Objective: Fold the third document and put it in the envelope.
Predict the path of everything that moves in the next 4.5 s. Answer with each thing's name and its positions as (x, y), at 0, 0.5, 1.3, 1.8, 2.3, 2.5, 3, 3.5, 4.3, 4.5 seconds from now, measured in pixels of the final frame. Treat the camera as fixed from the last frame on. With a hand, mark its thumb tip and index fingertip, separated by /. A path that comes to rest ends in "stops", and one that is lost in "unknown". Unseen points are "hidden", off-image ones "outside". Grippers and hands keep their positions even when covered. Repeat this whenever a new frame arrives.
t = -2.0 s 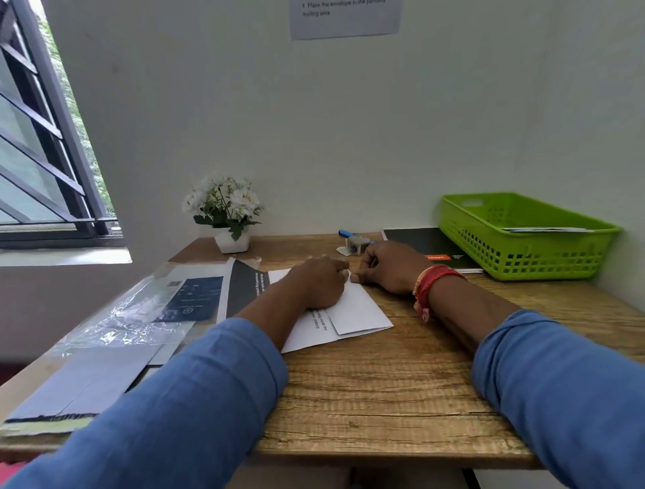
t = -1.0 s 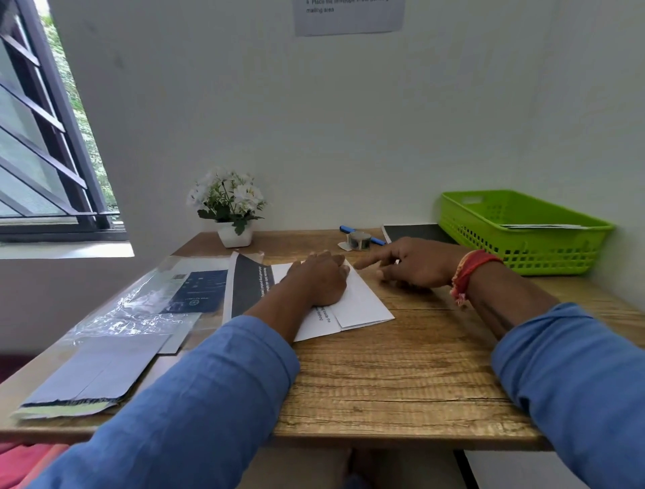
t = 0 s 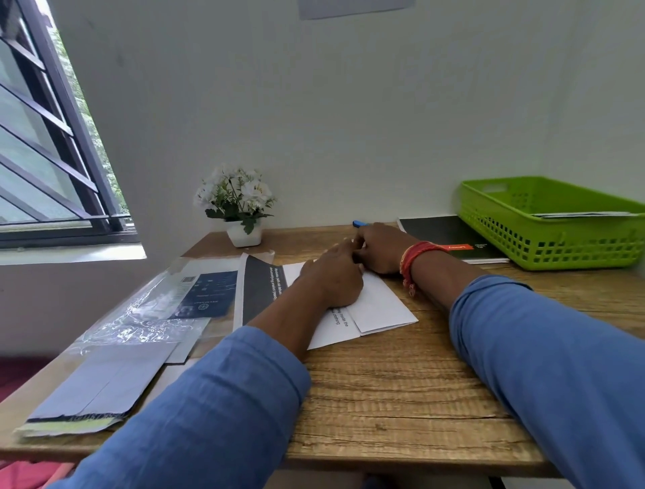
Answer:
white printed document with dark band: (343, 308) (360, 302) (339, 299) (348, 291) stops
left hand: (361, 264)/(349, 236) (371, 253)/(360, 250) (334, 258)/(341, 251) (345, 271)/(360, 253) (340, 274)/(358, 253) stops
right hand: (349, 252)/(357, 254) (371, 228)/(378, 219) (354, 264)/(350, 260) (360, 259)/(366, 256) (376, 291)/(388, 279) (387, 304)/(389, 285) (381, 265)/(358, 258) (369, 252)/(361, 248) (390, 314)/(369, 264) (373, 292)/(371, 259)

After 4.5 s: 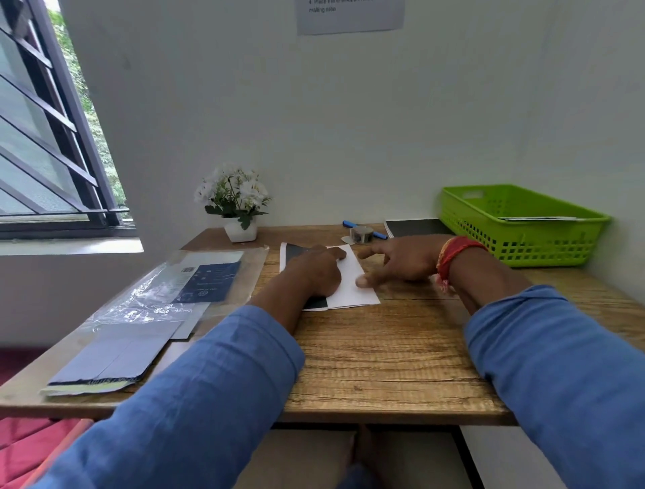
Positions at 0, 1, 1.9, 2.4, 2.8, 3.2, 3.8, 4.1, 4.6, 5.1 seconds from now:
white printed document with dark band: (338, 281) (341, 288) (338, 279) (323, 282) (326, 282) (330, 286) stops
left hand: (331, 268)/(343, 249) (341, 261)/(342, 244) (326, 262)/(319, 251) (296, 234)/(303, 236) (304, 250)/(309, 242) (319, 261)/(325, 249) (315, 266)/(337, 252) (315, 264)/(337, 251) (317, 267)/(331, 248) (318, 265)/(329, 248)
right hand: (358, 282)/(358, 255) (350, 247)/(344, 236) (339, 238)/(336, 245) (329, 265)/(325, 259) (336, 262)/(335, 260) (333, 259)/(341, 256) (346, 289)/(359, 276) (359, 307)/(362, 288) (365, 261)/(335, 261) (335, 254)/(333, 249)

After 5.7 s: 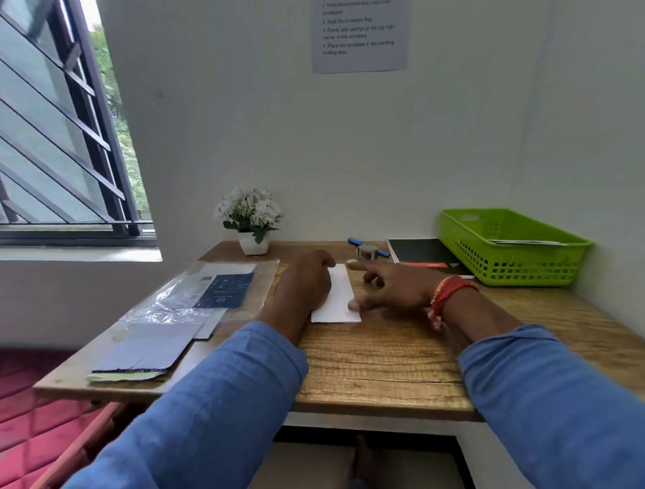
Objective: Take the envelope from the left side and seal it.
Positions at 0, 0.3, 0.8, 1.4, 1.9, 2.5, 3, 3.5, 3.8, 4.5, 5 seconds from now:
white printed document with dark band: (337, 296) (314, 312) (323, 302) (323, 302) (323, 302) (323, 302) (323, 302) (323, 302) (328, 304) (380, 250) (387, 247)
white envelope with yellow-lined flap: (146, 350) (146, 350) (131, 344) (158, 344) (157, 250) (245, 257) (254, 304) (257, 298) (258, 298) (285, 285) (281, 286)
left hand: (321, 267)/(332, 263) (274, 270)/(285, 266) (11, 385)/(63, 360) (77, 385)/(102, 369) (142, 310)/(102, 236) (258, 212)/(251, 217) (318, 286)/(318, 276) (322, 277)/(327, 274) (355, 296)/(345, 271) (375, 282)/(362, 270) (374, 287)/(367, 268)
right hand: (352, 304)/(349, 263) (297, 295)/(296, 280) (87, 415)/(90, 378) (125, 410)/(129, 396) (165, 216)/(165, 187) (310, 208)/(322, 230) (338, 271)/(345, 286) (325, 266)/(330, 273) (331, 267)/(337, 259) (394, 225)/(397, 227) (396, 236)/(404, 232)

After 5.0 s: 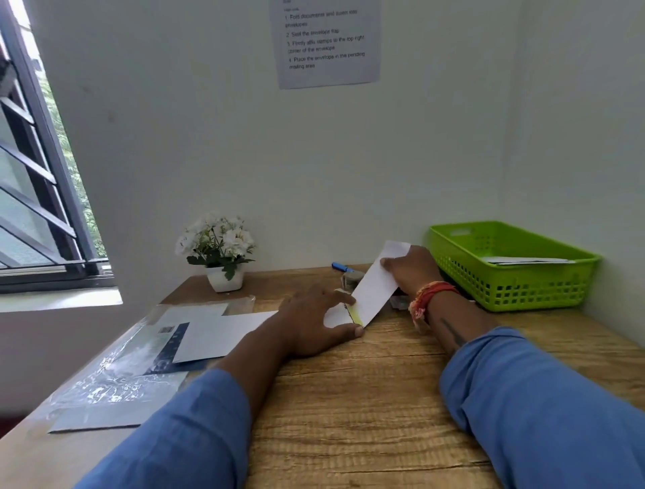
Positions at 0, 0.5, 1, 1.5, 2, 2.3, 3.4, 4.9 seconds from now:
white printed document with dark band: (377, 283) (381, 275) (395, 241) (382, 258) (380, 266) (371, 269) (357, 289) (356, 315)
white envelope with yellow-lined flap: (257, 330) (255, 334) (253, 335) (252, 336) (251, 336) (252, 335) (247, 340) (256, 336)
left hand: (365, 327)/(355, 301) (365, 330)/(349, 309) (365, 330)/(347, 301) (362, 324)/(346, 285) (361, 329)/(349, 307) (364, 328)/(346, 303) (361, 324)/(340, 279) (361, 322)/(343, 270)
right hand: (384, 260)/(392, 255) (371, 275)/(378, 273) (390, 252)/(388, 257) (382, 278)/(383, 277) (388, 275)/(387, 277) (366, 280)/(368, 281) (364, 292)/(369, 299) (346, 275)/(348, 301)

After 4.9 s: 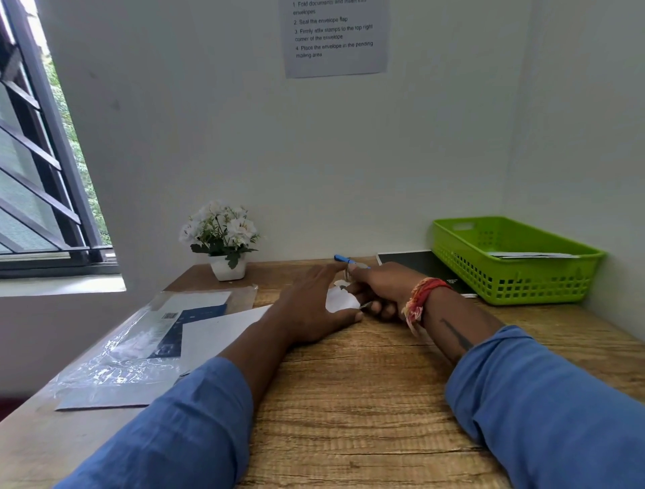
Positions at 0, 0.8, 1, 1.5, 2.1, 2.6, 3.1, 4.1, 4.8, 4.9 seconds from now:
white envelope with yellow-lined flap: (259, 324) (265, 323) (262, 325) (264, 323) (265, 327) (269, 323) (263, 305) (337, 339) (345, 335) (345, 335)
left hand: (363, 312)/(346, 261) (353, 289)/(349, 270) (339, 299)/(341, 299) (330, 299)/(349, 296) (361, 299)/(334, 293) (346, 276)/(335, 284) (346, 200)/(337, 233) (323, 305)/(319, 287) (342, 304)/(336, 310) (344, 283)/(341, 286)
right hand: (348, 265)/(350, 292) (354, 288)/(357, 293) (355, 283)/(356, 296) (346, 300)/(356, 295) (358, 318)/(371, 312) (349, 303)/(364, 307) (342, 232)/(340, 235) (336, 328)/(334, 332) (378, 298)/(364, 292) (364, 281)/(353, 274)

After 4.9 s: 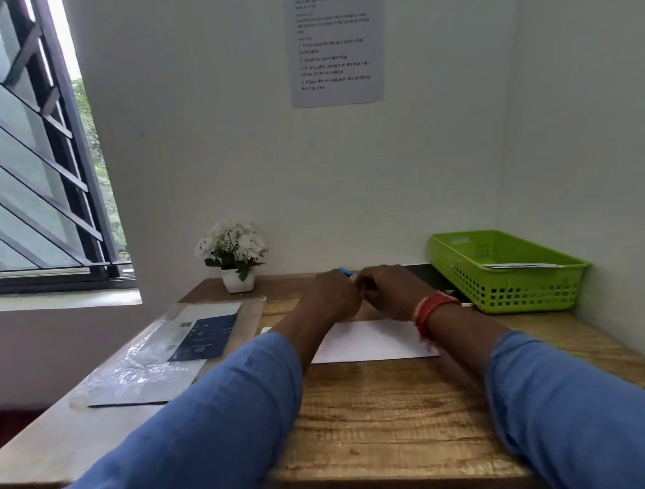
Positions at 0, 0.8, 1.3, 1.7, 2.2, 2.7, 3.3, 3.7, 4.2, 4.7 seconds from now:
small grey tape roll: (357, 282) (358, 273) (355, 269) (363, 286) (370, 281) stops
small postage stamp: hidden (352, 271) (348, 270) (346, 271) (367, 270) (402, 317) (402, 323) stops
left hand: (346, 292)/(343, 296) (344, 276)/(347, 266) (339, 267)/(345, 265) (342, 268)/(348, 266) (355, 270)/(367, 264) (388, 312)/(386, 310) (387, 312)/(385, 310) (386, 311)/(385, 311) (394, 312)/(384, 312) (393, 312)/(385, 311)
right hand: (365, 291)/(355, 284) (355, 285)/(358, 282) (356, 271)/(361, 284) (360, 273)/(366, 275) (374, 273)/(373, 269) (402, 313)/(402, 315) (401, 320)/(401, 319) (399, 322)/(401, 321) (398, 323)/(408, 315) (397, 328)/(407, 320)

